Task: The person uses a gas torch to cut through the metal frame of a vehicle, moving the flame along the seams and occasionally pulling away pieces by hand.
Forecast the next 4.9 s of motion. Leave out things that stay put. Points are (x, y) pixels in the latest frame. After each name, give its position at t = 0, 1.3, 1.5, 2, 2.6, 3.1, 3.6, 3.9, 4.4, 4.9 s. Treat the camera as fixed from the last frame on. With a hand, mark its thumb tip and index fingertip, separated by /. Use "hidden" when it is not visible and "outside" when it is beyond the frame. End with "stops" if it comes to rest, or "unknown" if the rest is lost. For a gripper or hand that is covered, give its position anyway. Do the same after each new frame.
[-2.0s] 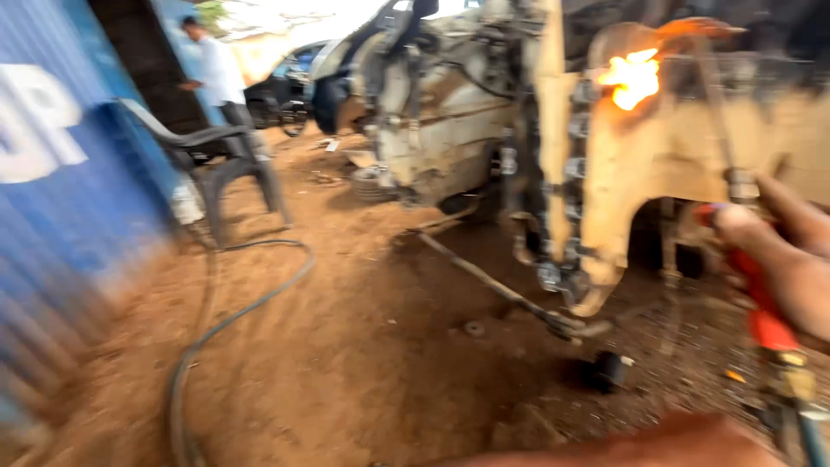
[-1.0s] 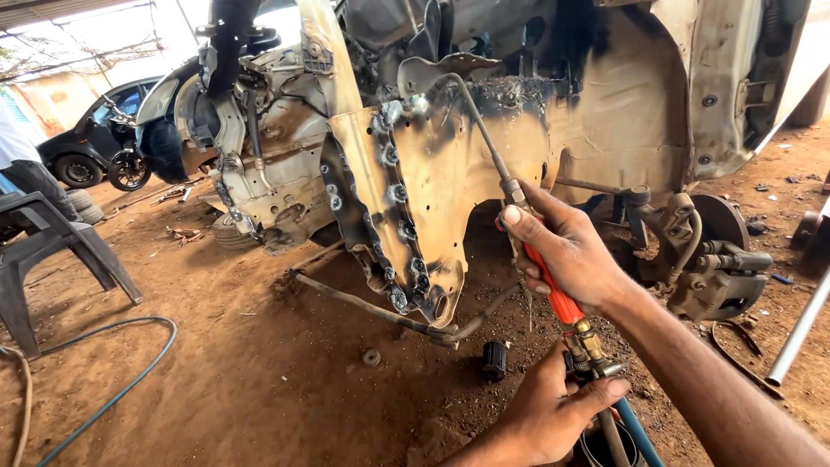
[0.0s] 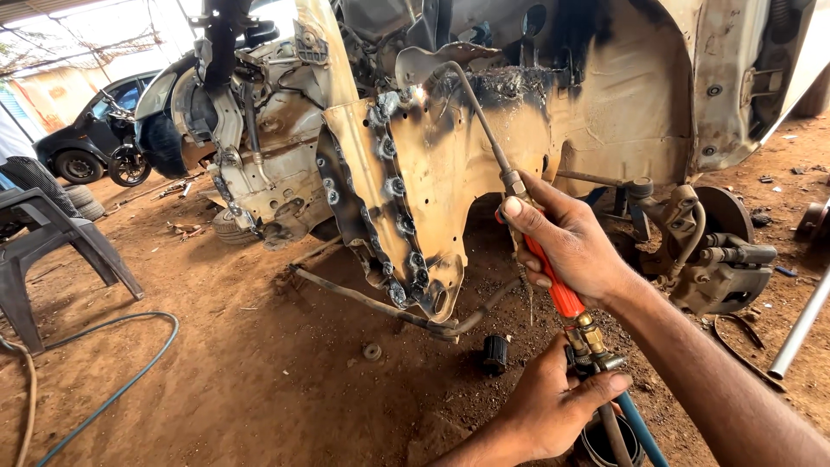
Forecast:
left hand: (620, 380)/(598, 364) (618, 381)/(598, 362) (616, 380)/(595, 363) (617, 378)/(597, 359) (615, 379)/(595, 358) (616, 379)/(594, 358) (615, 378)/(592, 360) (613, 378)/(591, 359) (612, 382)/(586, 359) (601, 385)/(578, 364)
right hand: (511, 206)/(502, 175) (509, 206)/(496, 178) (510, 206)/(499, 174) (510, 204)/(499, 174) (510, 204)/(500, 174) (510, 204)/(497, 176) (509, 205)/(499, 178) (502, 212)/(504, 172) (502, 214)/(517, 171) (494, 214)/(515, 173)

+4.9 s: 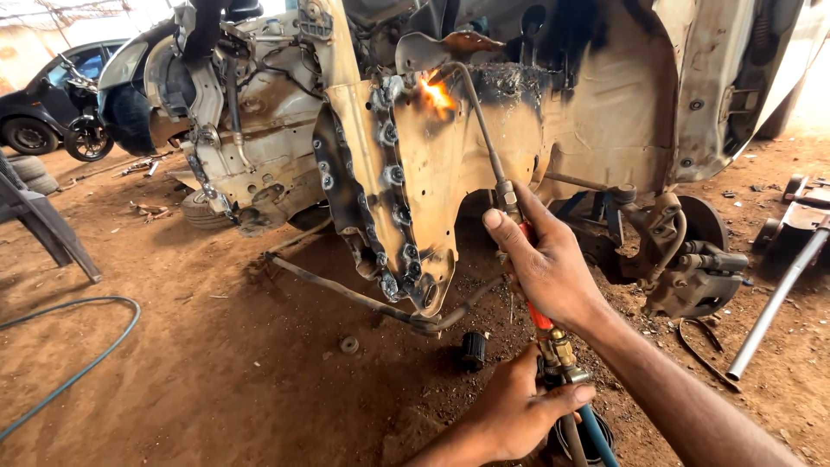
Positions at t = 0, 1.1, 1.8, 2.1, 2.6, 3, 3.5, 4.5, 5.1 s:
left hand: (586, 394)/(562, 372) (580, 390)/(558, 371) (580, 389)/(555, 357) (580, 391)/(555, 357) (578, 388)/(559, 373) (575, 387)/(557, 367) (576, 390)/(556, 362) (575, 384)/(557, 361) (574, 386)/(555, 352)

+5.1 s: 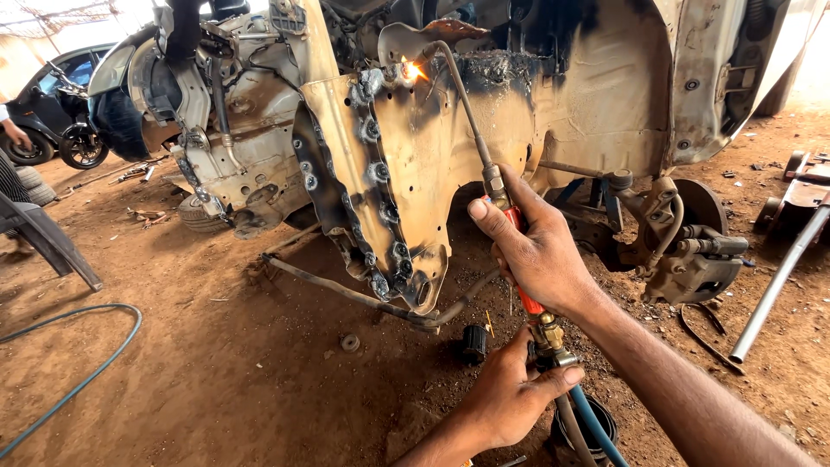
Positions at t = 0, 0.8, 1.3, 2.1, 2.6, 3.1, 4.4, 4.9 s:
right hand: (477, 212)/(498, 164) (478, 210)/(497, 163) (478, 210)/(495, 165) (480, 206)/(498, 161) (490, 221)/(508, 161) (492, 221)/(504, 170) (479, 211)/(491, 166) (480, 209)/(492, 165)

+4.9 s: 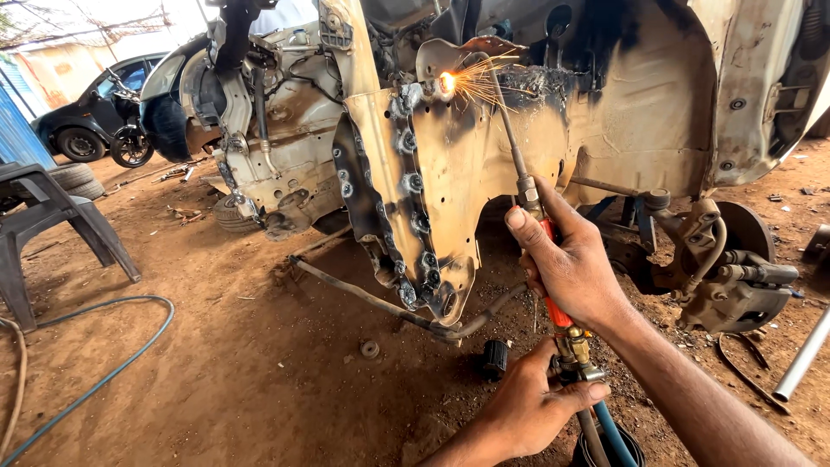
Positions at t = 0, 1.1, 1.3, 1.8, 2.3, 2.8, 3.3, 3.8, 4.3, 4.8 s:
gas cutting torch with orange handle: (539, 228) (594, 218) (589, 221) (611, 206) (649, 205) (648, 210) (639, 210) (576, 217) (641, 207) hidden
left hand: (601, 392)/(582, 366) (621, 414)/(594, 357) (624, 412)/(598, 356) (506, 316)/(507, 271) (461, 236)/(447, 216) (459, 224)/(443, 223) (544, 308)/(550, 287) (549, 424)/(550, 383) (481, 266)/(461, 214) (497, 244)/(491, 229)
right hand: (513, 219)/(526, 175) (564, 222)/(584, 150) (565, 219)/(585, 158) (582, 199)/(622, 147) (622, 189)/(650, 157) (621, 192)/(643, 163) (616, 199)/(633, 165) (542, 210)/(555, 169) (612, 185)/(622, 171) unknown

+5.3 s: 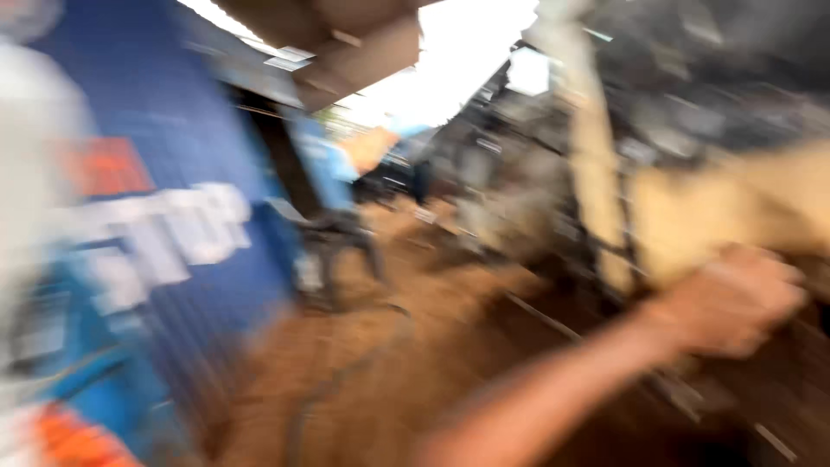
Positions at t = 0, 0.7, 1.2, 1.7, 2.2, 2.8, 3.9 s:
gas cutting torch with orange handle: hidden (804, 265) outside (799, 247) outside (795, 273) (778, 271)
left hand: (758, 318)/(760, 306) outside outside outside/(825, 416) (767, 405)/(781, 397) outside outside

